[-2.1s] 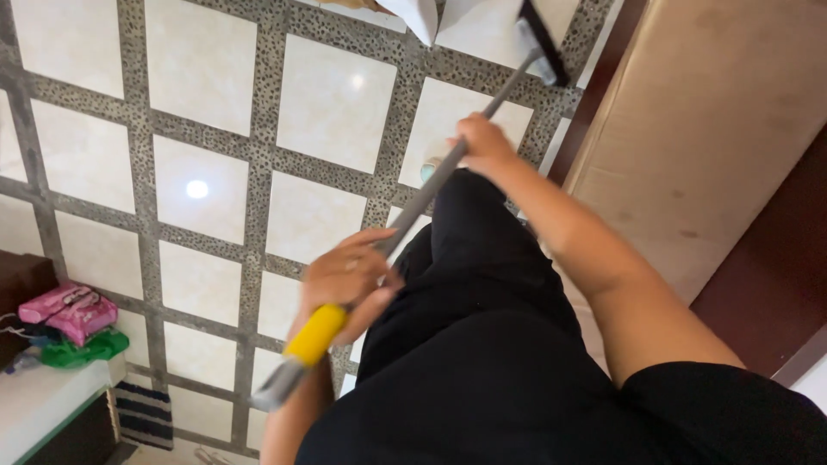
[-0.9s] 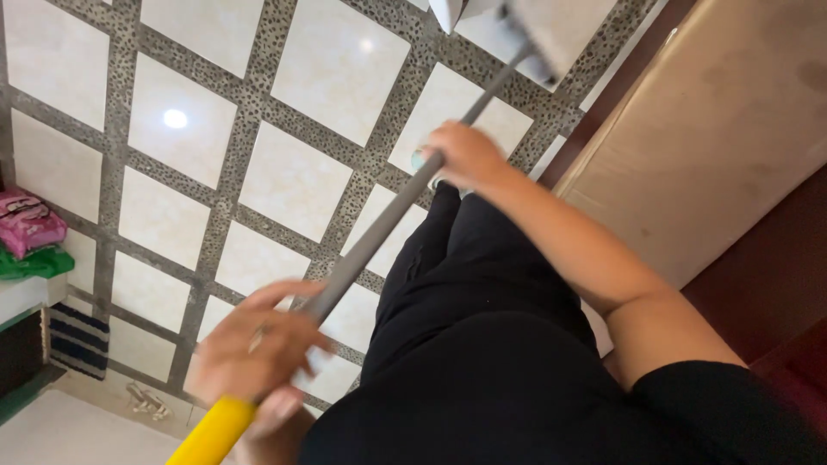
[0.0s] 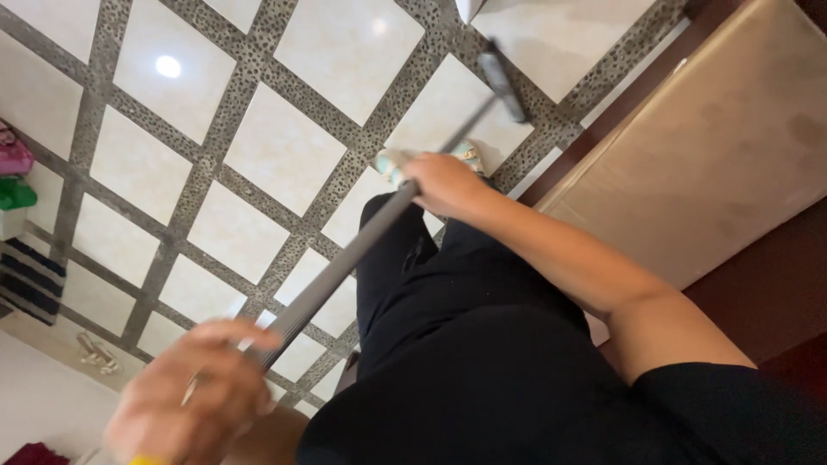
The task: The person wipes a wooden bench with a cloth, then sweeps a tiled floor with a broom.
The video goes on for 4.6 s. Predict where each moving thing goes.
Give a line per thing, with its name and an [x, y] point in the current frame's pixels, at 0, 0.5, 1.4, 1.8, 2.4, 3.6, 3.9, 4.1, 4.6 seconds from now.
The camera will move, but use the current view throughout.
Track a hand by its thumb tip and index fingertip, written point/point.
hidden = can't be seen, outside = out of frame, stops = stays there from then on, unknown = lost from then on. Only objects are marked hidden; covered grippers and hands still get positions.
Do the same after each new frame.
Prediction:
gray broom with yellow grip and black bristles: [398, 203] [335, 186] [198, 181] [246, 168] [121, 177] outside outside outside outside
left hand: [243, 429]/[236, 431] [191, 356]/[179, 367] outside [28, 296]/[44, 311] outside outside outside outside outside
right hand: [412, 195]/[418, 188] [365, 177]/[374, 175] [272, 168]/[278, 167] [324, 152]/[328, 151] [216, 153]/[231, 155] [227, 30]/[237, 26] [149, 46]/[160, 34] [182, 27]/[203, 20] [143, 18]/[163, 15]

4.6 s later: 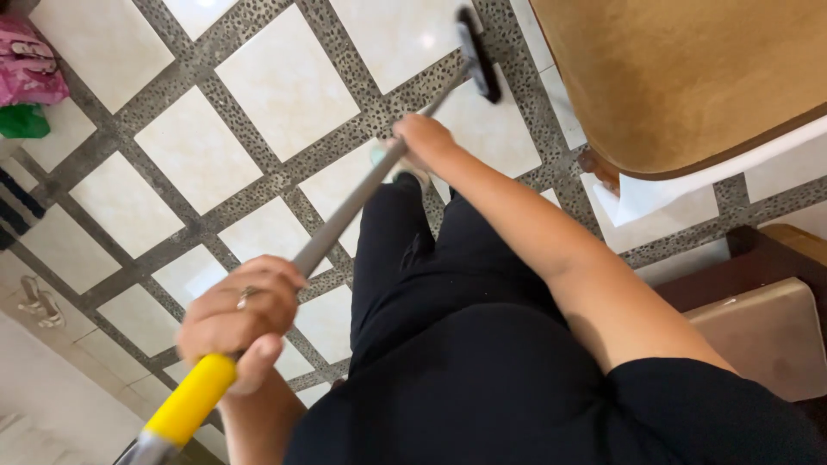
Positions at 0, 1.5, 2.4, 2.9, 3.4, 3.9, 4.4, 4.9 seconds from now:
gray broom with yellow grip and black bristles: [388, 161] [402, 90] [323, 35] outside outside outside outside outside
left hand: [274, 334]/[262, 348] [243, 83]/[209, 99] [91, 8]/[59, 40] outside outside outside unknown
right hand: [392, 148]/[410, 151] [433, 107]/[441, 110] [372, 62]/[381, 70] [296, 12]/[315, 25] outside outside outside outside

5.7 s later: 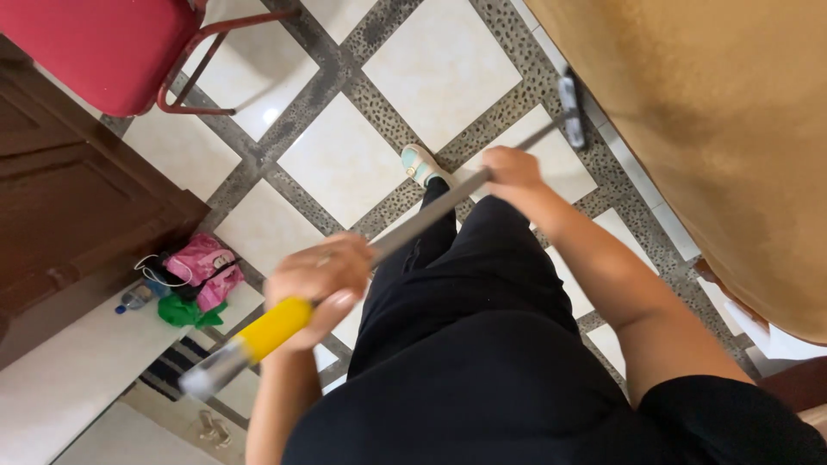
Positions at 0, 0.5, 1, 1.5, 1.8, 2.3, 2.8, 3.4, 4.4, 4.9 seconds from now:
gray broom with yellow grip and black bristles: [472, 185] [354, 140] [440, 150] [300, 56] [376, 39] outside outside outside outside outside
left hand: [356, 294]/[334, 311] [239, 308]/[220, 327] [313, 212]/[292, 236] [26, 162]/[44, 192] [122, 6]/[114, 63] outside outside unknown
right hand: [477, 175]/[481, 169] [372, 125]/[377, 127] [462, 138]/[474, 141] [347, 81]/[350, 73] [408, 77]/[420, 77] outside outside outside outside outside

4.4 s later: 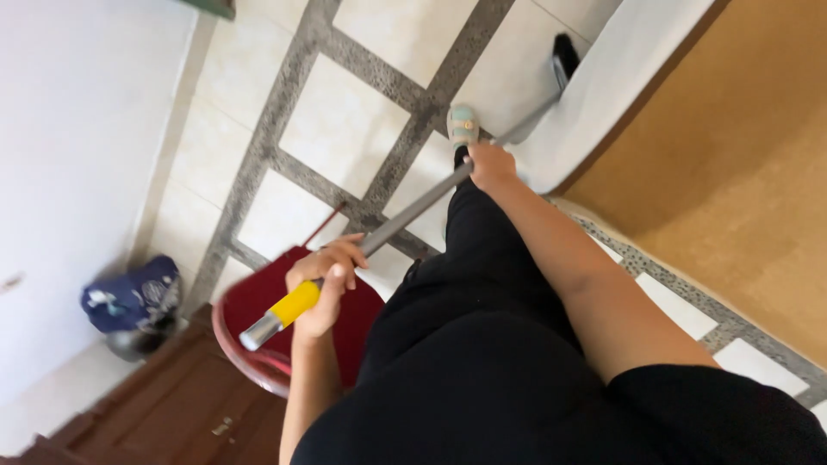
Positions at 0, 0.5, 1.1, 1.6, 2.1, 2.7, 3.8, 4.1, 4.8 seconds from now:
gray broom with yellow grip and black bristles: [452, 181] [386, 28] outside outside outside outside outside outside outside
left hand: [338, 265]/[339, 290] [132, 44]/[139, 118] outside outside unknown
right hand: [463, 158]/[468, 156] [386, 71]/[392, 71] outside/[440, 12] outside outside outside outside outside outside

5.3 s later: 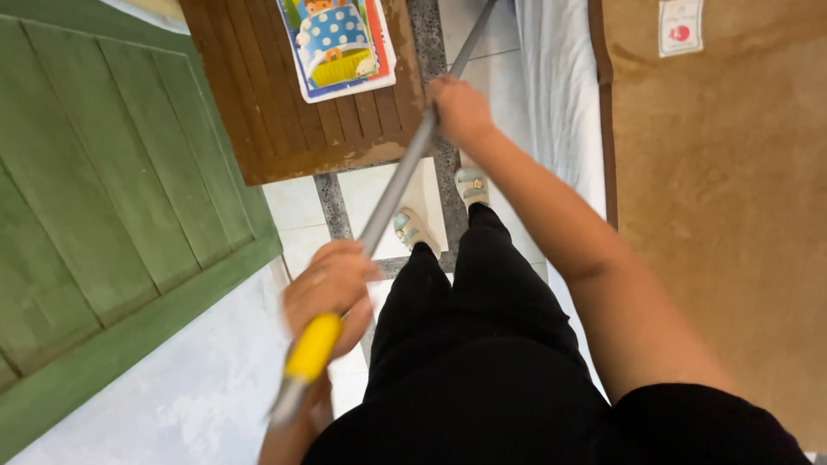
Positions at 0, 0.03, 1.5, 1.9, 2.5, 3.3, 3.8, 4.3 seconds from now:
gray broom with yellow grip and black bristles: [423, 137] [430, 127] [435, 234] [429, 278] [446, 344] [363, 335] [346, 249] [325, 362]
left hand: [376, 294]/[362, 303] [393, 272]/[378, 282] [425, 461]/[382, 464] [415, 441]/[400, 461] outside outside/[374, 462] [364, 359]/[367, 355] outside
right hand: [435, 118]/[434, 103] [441, 112]/[440, 95] [435, 196]/[440, 193] [436, 231]/[443, 230] [452, 285]/[461, 276] [376, 304]/[369, 300] [359, 217]/[353, 211] [345, 339]/[352, 334]

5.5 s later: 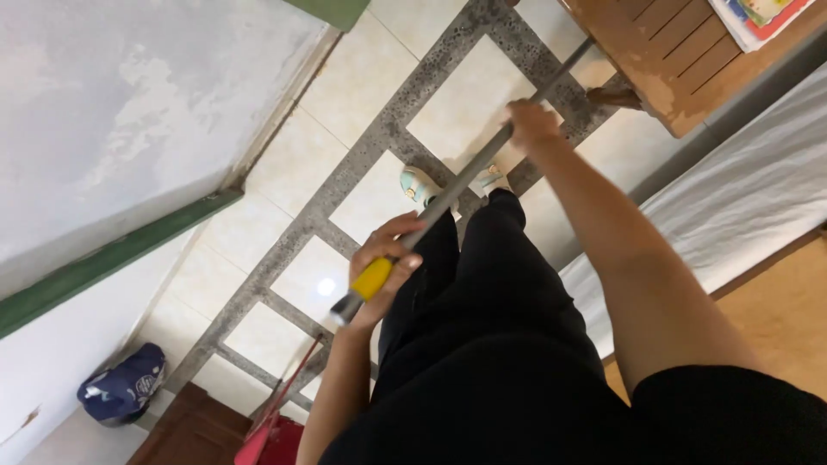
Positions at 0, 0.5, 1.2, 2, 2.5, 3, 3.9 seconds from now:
gray broom with yellow grip and black bristles: [494, 145] [366, 207] [307, 162] outside outside outside outside
left hand: [407, 263]/[404, 261] [190, 438]/[203, 422] [118, 425]/[140, 415] outside outside outside [34, 58]/[13, 93]
right hand: [493, 127]/[504, 127] [376, 183]/[389, 182] [339, 139]/[343, 137] outside outside outside [299, 3]/[316, 17]

